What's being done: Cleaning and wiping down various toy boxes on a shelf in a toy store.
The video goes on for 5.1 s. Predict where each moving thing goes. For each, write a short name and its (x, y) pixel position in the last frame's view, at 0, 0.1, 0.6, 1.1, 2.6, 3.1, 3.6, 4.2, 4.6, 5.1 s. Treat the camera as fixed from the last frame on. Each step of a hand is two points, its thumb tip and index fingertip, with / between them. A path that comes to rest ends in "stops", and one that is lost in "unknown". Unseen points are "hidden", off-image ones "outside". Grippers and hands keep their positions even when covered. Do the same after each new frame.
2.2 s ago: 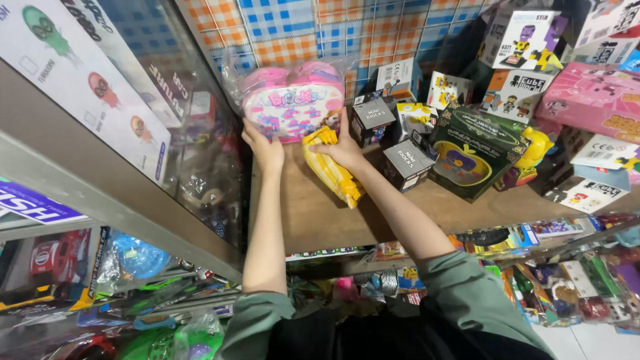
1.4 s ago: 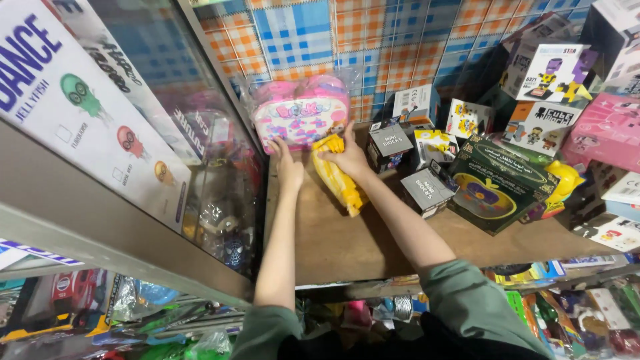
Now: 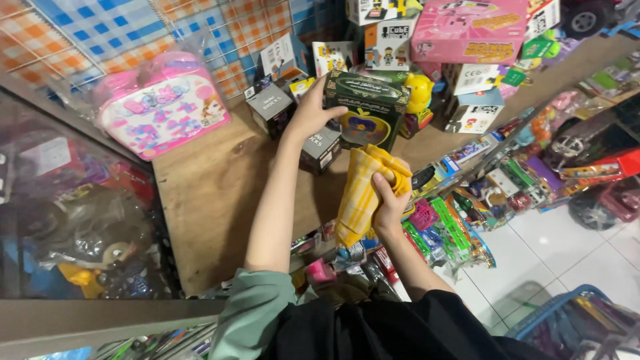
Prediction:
yellow checked cloth: (366, 190) (386, 185) (423, 172) (410, 182) (284, 238) (298, 211) (284, 221) (301, 213) (319, 231) (329, 218)
dark green toy box with apple picture: (366, 112) (372, 109) (373, 87) (296, 202) (288, 222) (287, 224) (287, 223) (285, 224) (272, 202) (296, 216)
left hand: (349, 114)/(334, 73) (354, 109)/(339, 70) (343, 82)/(306, 58) (256, 185)/(249, 184) (248, 202)/(241, 194) (249, 205)/(243, 196) (247, 208)/(242, 198) (249, 213)/(241, 201) (277, 242)/(234, 212) (292, 260)/(268, 239)
right hand: (379, 174)/(394, 159) (399, 170)/(415, 159) (437, 158)/(449, 154) (417, 160)/(422, 146) (280, 235)/(254, 232) (298, 204)/(272, 184) (283, 214)/(256, 200) (295, 203)/(275, 188) (316, 238)/(305, 210) (313, 220)/(306, 198)

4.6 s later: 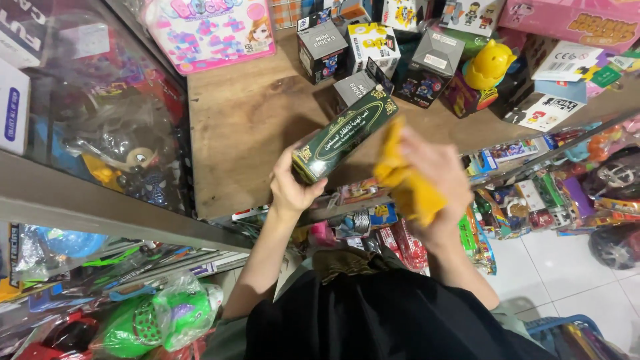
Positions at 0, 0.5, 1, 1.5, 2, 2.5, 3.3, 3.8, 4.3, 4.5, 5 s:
yellow checked cloth: (406, 175) (412, 167) (400, 170) (385, 179) (351, 203) (359, 201) (419, 162) (397, 177) (337, 206) (366, 182) (333, 218)
dark green toy box with apple picture: (345, 136) (368, 158) (369, 160) (362, 155) (359, 154) (364, 156) (333, 148) (348, 157) (354, 159) (354, 164) (351, 158)
left hand: (338, 179)/(301, 137) (349, 201)/(335, 173) (347, 207)/(336, 176) (343, 196)/(327, 169) (331, 194)/(311, 167) (338, 197)/(318, 169) (318, 181)/(286, 144) (345, 182)/(304, 148) (327, 182)/(316, 184) (337, 183)/(312, 180) (327, 181)/(304, 173)
right hand: (403, 181)/(394, 149) (394, 164)/(393, 139) (384, 169)/(385, 146) (371, 179)/(365, 156) (339, 210)/(327, 176) (344, 197)/(335, 176) (402, 151)/(407, 133) (374, 173)/(380, 152) (322, 212)/(314, 186) (350, 180)/(350, 159) (314, 224)/(310, 202)

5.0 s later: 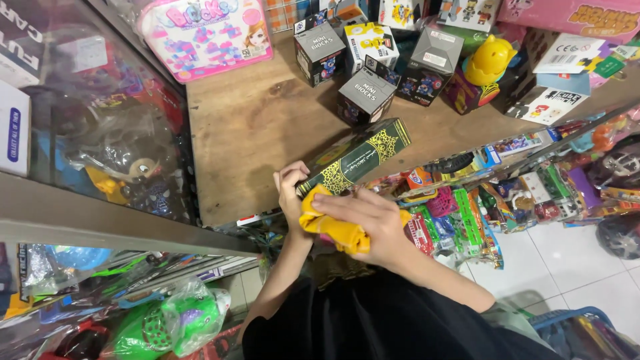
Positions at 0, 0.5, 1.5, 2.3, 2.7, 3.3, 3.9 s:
yellow checked cloth: (337, 223) (346, 211) (409, 170) (410, 177) (412, 192) stops
dark green toy box with apple picture: (353, 160) (354, 159) (356, 165) (353, 168) (359, 177) (355, 170) (351, 171)
left hand: (330, 184)/(306, 177) (333, 181)/(303, 176) (347, 185)/(312, 180) (334, 181)/(312, 182) (327, 184)/(316, 188) (340, 189)/(324, 193) (337, 186)/(324, 193)
right hand: (318, 230)/(314, 208) (327, 217)/(325, 196) (393, 171)/(398, 151) (392, 170)/(409, 157) (391, 185)/(405, 174) (400, 181)/(414, 171) (399, 190)/(404, 185)

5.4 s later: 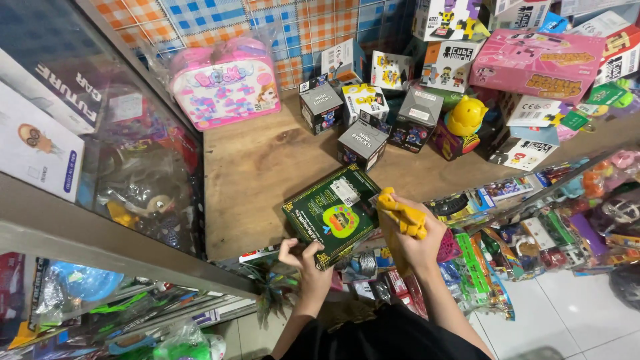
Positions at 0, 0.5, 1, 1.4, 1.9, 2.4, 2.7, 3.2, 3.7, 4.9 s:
yellow checked cloth: (401, 221) (388, 213) (367, 226) (321, 237) (323, 237) (335, 231) (366, 204) (346, 222) (325, 251) (340, 209)
dark green toy box with apple picture: (335, 215) (333, 216) (335, 218) (341, 179) (342, 181) (339, 192) (326, 204) (340, 215) (343, 208) (322, 216)
left hand: (329, 252)/(317, 245) (302, 255)/(315, 242) (311, 254)/(313, 242) (318, 234)/(308, 212) (314, 240)/(306, 215) (310, 245)/(296, 216) (311, 257)/(289, 231) (320, 263)/(307, 241) (318, 267)/(303, 240) (305, 265)/(295, 238)
right hand: (387, 221)/(393, 199) (378, 218)/(383, 203) (356, 232)/(356, 214) (314, 241)/(305, 222) (316, 238)/(304, 223) (327, 229)/(318, 213) (354, 201)/(352, 187) (330, 235)/(332, 203) (317, 258)/(310, 234) (332, 215)/(323, 192)

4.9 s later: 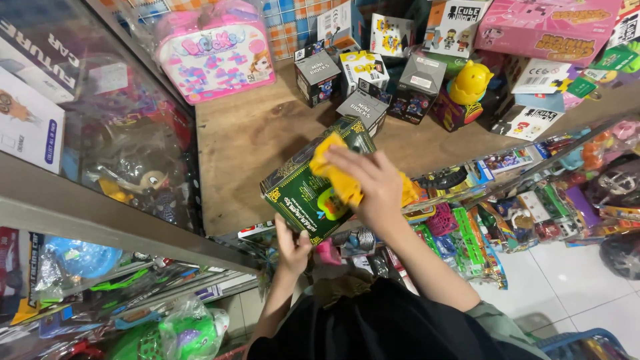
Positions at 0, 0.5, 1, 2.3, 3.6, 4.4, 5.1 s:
yellow checked cloth: (342, 172) (305, 211) (346, 182) (402, 139) (334, 202) (412, 176) (384, 191)
dark green toy box with apple picture: (322, 182) (328, 165) (319, 174) (341, 151) (331, 182) (301, 193) (286, 191)
left hand: (306, 232)/(295, 205) (306, 226)/(299, 204) (295, 210)/(281, 170) (333, 173)/(314, 146) (325, 198)/(298, 183) (295, 215)/(252, 196) (253, 217)/(224, 191)
right hand: (333, 179)/(324, 154) (303, 206)/(283, 200) (334, 181)/(327, 170) (394, 126)/(407, 110) (322, 212)/(312, 190) (397, 160)/(410, 157) (363, 191)/(374, 187)

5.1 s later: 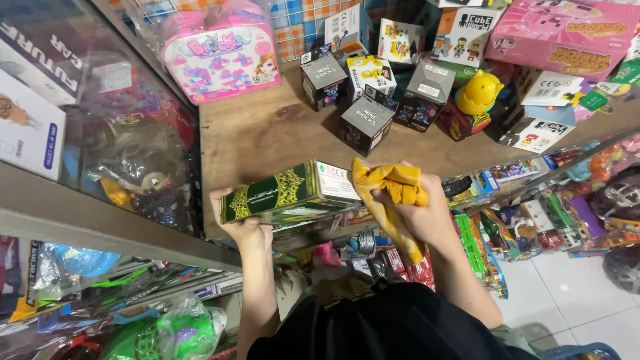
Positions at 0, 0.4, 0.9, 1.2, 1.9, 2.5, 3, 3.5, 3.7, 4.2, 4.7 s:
yellow checked cloth: (391, 198) (391, 202) (412, 180) (379, 173) (322, 175) (319, 199) (340, 192) (346, 178) (336, 167) (371, 196) (338, 186)
dark green toy box with apple picture: (292, 194) (294, 193) (329, 199) (328, 200) (323, 194) (334, 181) (337, 181) (334, 180) (333, 180) (330, 179) (338, 187)
left hand: (258, 220)/(229, 192) (266, 220)/(237, 193) (326, 240)/(324, 240) (335, 258)/(293, 232) (302, 215)/(293, 194) (291, 198)/(282, 166) (299, 177)/(291, 173) (303, 174)/(288, 174) (299, 182)/(290, 175) (297, 181)/(287, 175) (305, 187)/(291, 171)
right hand: (370, 197)/(382, 193) (373, 202)/(373, 184) (396, 173)/(410, 158) (377, 183)/(377, 177) (323, 175)/(301, 163) (316, 207)/(296, 192) (337, 199)/(326, 187) (340, 189)/(335, 167) (337, 170)/(318, 151) (366, 198)/(353, 176) (336, 185)/(318, 168)

